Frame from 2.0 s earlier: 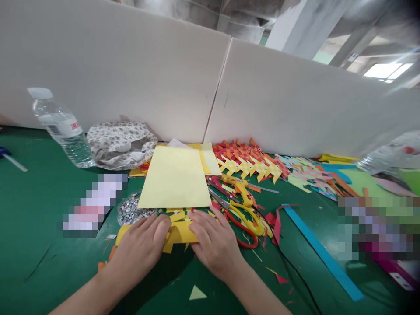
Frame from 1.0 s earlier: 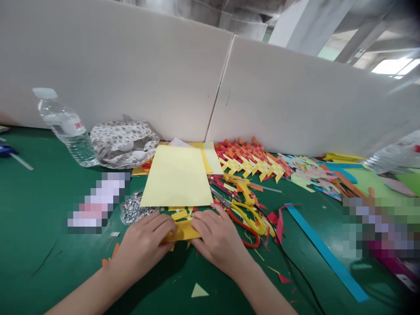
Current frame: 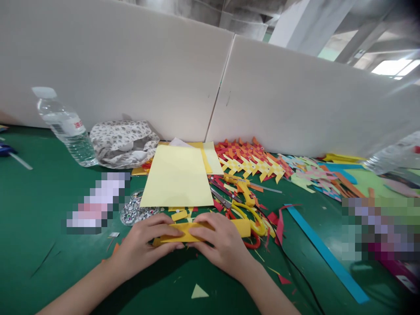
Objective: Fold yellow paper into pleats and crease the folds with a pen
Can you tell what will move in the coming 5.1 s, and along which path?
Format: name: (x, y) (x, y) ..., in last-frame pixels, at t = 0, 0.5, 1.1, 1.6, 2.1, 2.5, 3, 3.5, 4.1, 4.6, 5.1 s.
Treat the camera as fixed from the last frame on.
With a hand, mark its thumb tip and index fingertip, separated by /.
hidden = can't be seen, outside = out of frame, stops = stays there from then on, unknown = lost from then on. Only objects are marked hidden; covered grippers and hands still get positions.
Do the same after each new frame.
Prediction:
folded yellow paper strip: (201, 231) (206, 227) (208, 226) (210, 230) (205, 227) (197, 226) (191, 232) (187, 221) (166, 235) (158, 230) (155, 238)
left hand: (177, 241)/(181, 236) (179, 230)/(179, 223) (177, 226)/(179, 228) (174, 232)/(179, 232) (169, 233)/(177, 229) (170, 229)/(174, 228) (164, 236)/(177, 231) (164, 226)/(172, 223) (172, 235)/(180, 232) (167, 229)/(172, 229) (170, 234)/(174, 237)
right hand: (192, 240)/(190, 234) (192, 230)/(195, 231) (193, 226)/(194, 216) (192, 229)/(194, 233) (194, 232)/(191, 224) (198, 226)/(195, 228) (191, 231)/(187, 229) (204, 221)/(201, 224) (193, 232)/(189, 233) (201, 227)/(196, 226) (190, 234)/(187, 229)

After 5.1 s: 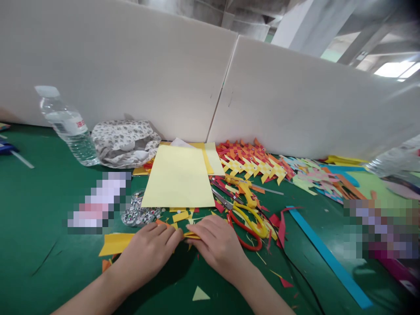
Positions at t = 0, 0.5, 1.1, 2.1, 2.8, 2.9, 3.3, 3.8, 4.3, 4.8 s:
folded yellow paper strip: (156, 239) (179, 222) (190, 219) (218, 230) (219, 228) (220, 230) (211, 231) (201, 231) (194, 231) (180, 233)
left hand: (171, 236)/(176, 238) (163, 223)/(172, 222) (166, 223)/(173, 220) (175, 233)/(181, 232) (173, 232)/(182, 230) (173, 234)/(182, 233) (169, 234)/(174, 238) (170, 232)/(177, 232) (166, 231)/(179, 228) (165, 235)/(179, 231)
right hand: (192, 236)/(189, 230) (214, 218)/(208, 220) (209, 218)/(205, 219) (196, 230)/(193, 236) (192, 230)/(195, 232) (191, 231)/(196, 237) (188, 234)/(192, 237) (201, 227)/(197, 232) (199, 224)/(195, 224) (197, 228)/(191, 229)

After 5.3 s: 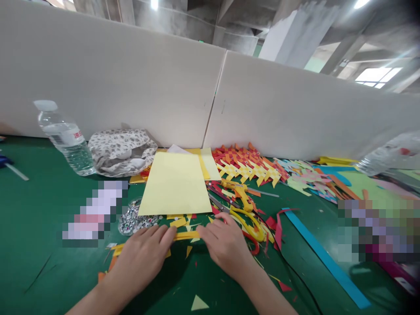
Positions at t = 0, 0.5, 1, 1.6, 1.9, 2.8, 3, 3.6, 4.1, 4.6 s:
folded yellow paper strip: (171, 238) (154, 253) (174, 236) (184, 230) (192, 247) (187, 221) (183, 219) (181, 242) (177, 243) (169, 227)
left hand: (158, 241)/(171, 238) (160, 247)/(178, 245) (159, 239)/(171, 237) (151, 237)/(170, 229) (164, 243)/(174, 245) (161, 227)/(164, 222) (159, 225)/(163, 223) (178, 243)/(179, 246) (178, 245)/(179, 248) (175, 232)/(173, 233)
right hand: (205, 231)/(197, 231) (196, 241)/(191, 248) (207, 231)/(202, 234) (209, 225)/(201, 228) (186, 241)/(182, 232) (211, 221)/(211, 228) (203, 226)/(209, 236) (184, 251)/(191, 264) (181, 253)/(186, 263) (190, 237)/(192, 249)

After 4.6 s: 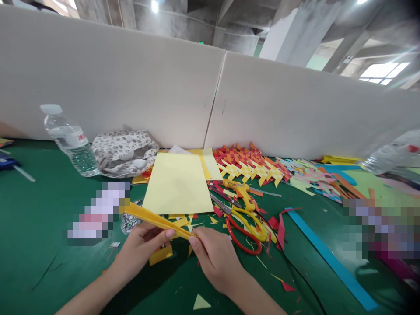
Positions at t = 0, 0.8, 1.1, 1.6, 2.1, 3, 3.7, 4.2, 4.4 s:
folded yellow paper strip: (171, 227) (172, 217) (183, 214) (201, 227) (206, 226) (200, 234) (194, 234) (203, 229) (207, 221)
left hand: (177, 231)/(175, 233) (161, 213)/(162, 208) (154, 211)/(153, 206) (184, 243)/(188, 242) (175, 244)/(189, 230) (177, 250)/(183, 260) (181, 245)/(175, 262) (184, 243)/(185, 259) (180, 234)/(180, 248)
right hand: (192, 237)/(194, 248) (208, 225)/(198, 220) (215, 217)/(217, 211) (203, 220)/(203, 220) (201, 227)/(203, 224) (193, 238)/(186, 238) (202, 231)/(203, 224) (196, 236)/(198, 231) (209, 216)/(211, 217)

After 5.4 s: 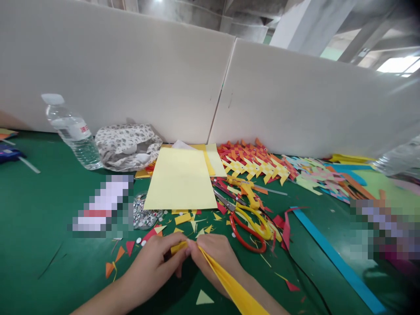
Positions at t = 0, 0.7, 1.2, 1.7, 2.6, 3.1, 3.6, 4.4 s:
folded yellow paper strip: (222, 276) (224, 280) (232, 248) (196, 256) (194, 262) (186, 266) (171, 276) (186, 246)
left hand: (191, 245)/(188, 259) (188, 243)/(188, 253) (183, 236)/(174, 246) (192, 280)/(195, 291) (200, 263)/(193, 282) (201, 254)/(200, 272) (197, 246)/(195, 264) (191, 248)/(188, 243)
right hand: (190, 243)/(201, 264) (190, 246)/(187, 267) (202, 239)/(208, 266) (198, 241)/(212, 264) (204, 234)/(213, 263) (195, 239)/(208, 264) (193, 238)/(198, 266) (215, 223)/(211, 216)

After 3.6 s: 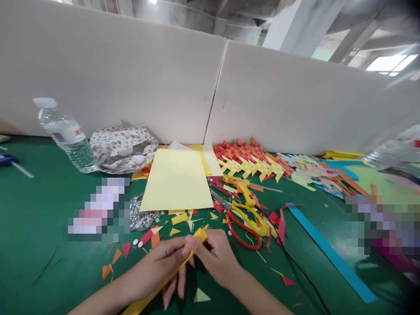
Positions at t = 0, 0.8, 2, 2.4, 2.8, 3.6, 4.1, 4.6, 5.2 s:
folded yellow paper strip: (167, 275) (182, 245) (182, 230) (183, 235) (181, 236) (181, 233) (181, 232) (190, 226) (191, 220)
left hand: (193, 244)/(192, 263) (187, 246)/(185, 242) (163, 233)/(175, 231) (158, 237)/(173, 239) (156, 244)/(169, 246) (163, 233)/(161, 239) (162, 236)/(163, 233) (168, 229)/(173, 225) (161, 229)/(167, 221)
right hand: (189, 236)/(194, 264) (210, 222)/(206, 215) (205, 227)/(201, 228) (208, 234)/(200, 238) (207, 237)/(200, 241) (189, 231)/(194, 231) (190, 233)/(194, 229) (189, 233)/(189, 214) (218, 205)/(213, 203)

